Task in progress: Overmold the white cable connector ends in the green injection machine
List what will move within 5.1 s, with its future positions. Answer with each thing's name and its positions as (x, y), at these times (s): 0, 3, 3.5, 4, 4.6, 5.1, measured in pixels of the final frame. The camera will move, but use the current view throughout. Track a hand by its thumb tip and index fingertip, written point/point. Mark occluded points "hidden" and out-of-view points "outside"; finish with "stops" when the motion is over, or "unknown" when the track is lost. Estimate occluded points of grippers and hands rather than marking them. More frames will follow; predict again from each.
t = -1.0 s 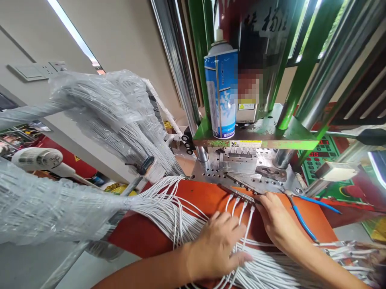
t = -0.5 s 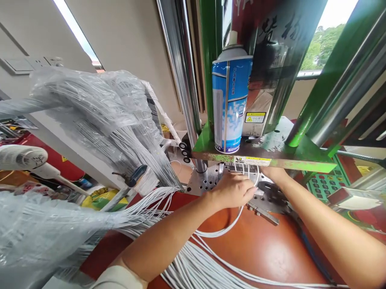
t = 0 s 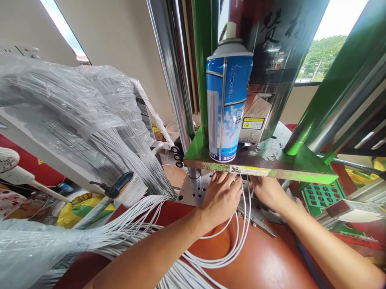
metal connector jig bar: (258, 222) (258, 222) (258, 222) (258, 222) (241, 218) (240, 224)
small bunch of white cables: (242, 201) hidden (203, 188) stops
small bunch of white cables: hidden hidden hidden outside (237, 253) (234, 257)

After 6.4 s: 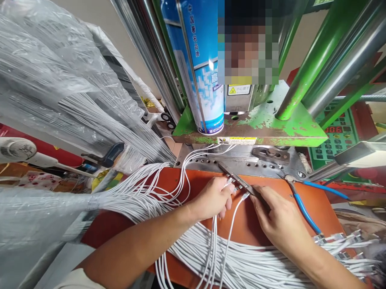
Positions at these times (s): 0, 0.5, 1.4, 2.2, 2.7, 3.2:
metal connector jig bar: (236, 179) (236, 181) (238, 180) (237, 181) (237, 183) (242, 191)
small bunch of white cables: (224, 205) (222, 207) (224, 204) (223, 201) (221, 201) (224, 216)
left hand: (235, 185)/(234, 195) (235, 182)/(233, 192) (230, 182)/(229, 191) (222, 177)/(220, 185) (224, 178)/(222, 186) (233, 186)/(229, 192)
right hand: (254, 197)/(250, 193) (252, 199)/(248, 194) (254, 199)/(249, 194) (254, 198)/(250, 194) (251, 204)/(247, 201) (250, 201)/(245, 196)

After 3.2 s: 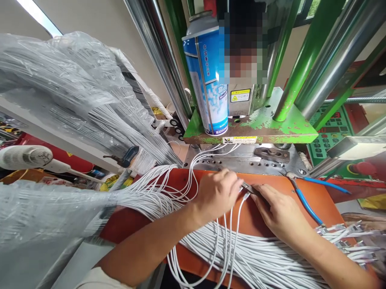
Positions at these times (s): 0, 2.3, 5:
small bunch of white cables: (204, 154) (232, 142) hidden
small bunch of white cables: (230, 207) (232, 208) (238, 155)
left hand: (238, 181)/(234, 187) (223, 154)/(227, 156) (234, 149)/(241, 141)
right hand: (254, 196)/(249, 192) (249, 128)/(252, 124) unknown

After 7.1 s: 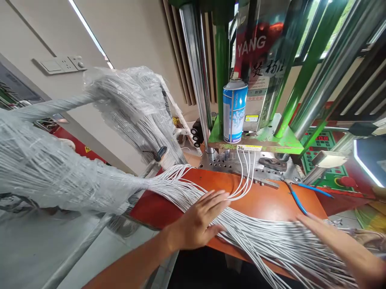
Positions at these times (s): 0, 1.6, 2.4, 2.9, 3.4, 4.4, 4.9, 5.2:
metal connector jig bar: (262, 181) (262, 181) (254, 180) (249, 183) (252, 182) (251, 181) stops
small bunch of white cables: hidden (246, 220) (246, 194) (240, 198) (240, 197) (241, 196) (241, 195) (238, 194)
left hand: (226, 229)/(232, 202) (261, 214)/(260, 228) (259, 185)/(251, 196) (255, 192)/(252, 198) (254, 187)/(247, 196) (248, 184)/(245, 191) (237, 175)/(235, 181) (237, 178)/(239, 184)
right hand: (292, 266)/(284, 214) (277, 209)/(282, 221) (265, 190)/(264, 191) (261, 197)/(258, 197) (261, 193)/(258, 193) (261, 193)/(258, 194) (264, 192)/(261, 189) (260, 194)/(259, 194)

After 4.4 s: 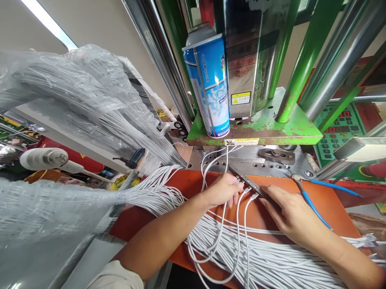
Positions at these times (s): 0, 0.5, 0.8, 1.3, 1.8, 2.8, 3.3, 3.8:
small bunch of white cables: (214, 158) (214, 158) (214, 158) (214, 158) (214, 158) (224, 154) (227, 158) (231, 162)
left hand: (245, 185)/(242, 194) (232, 175)/(230, 183) (233, 178)/(234, 186) (234, 179)/(233, 188) (253, 206)/(247, 206) (232, 159)/(230, 155) unknown

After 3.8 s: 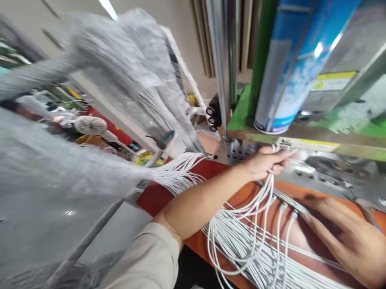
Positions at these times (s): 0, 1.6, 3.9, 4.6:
metal connector jig bar: (289, 201) (299, 208) (314, 151) hidden
small bunch of white cables: (273, 165) (289, 149) hidden hidden
small bunch of white cables: (279, 226) (279, 226) (316, 178) (292, 169)
left hand: (291, 152)/(298, 158) (310, 136)/(304, 152) (320, 221)/(302, 215) (291, 152)/(296, 144)
right hand: (307, 220)/(299, 207) (316, 119)/(321, 111) (355, 155)/(337, 155) unknown

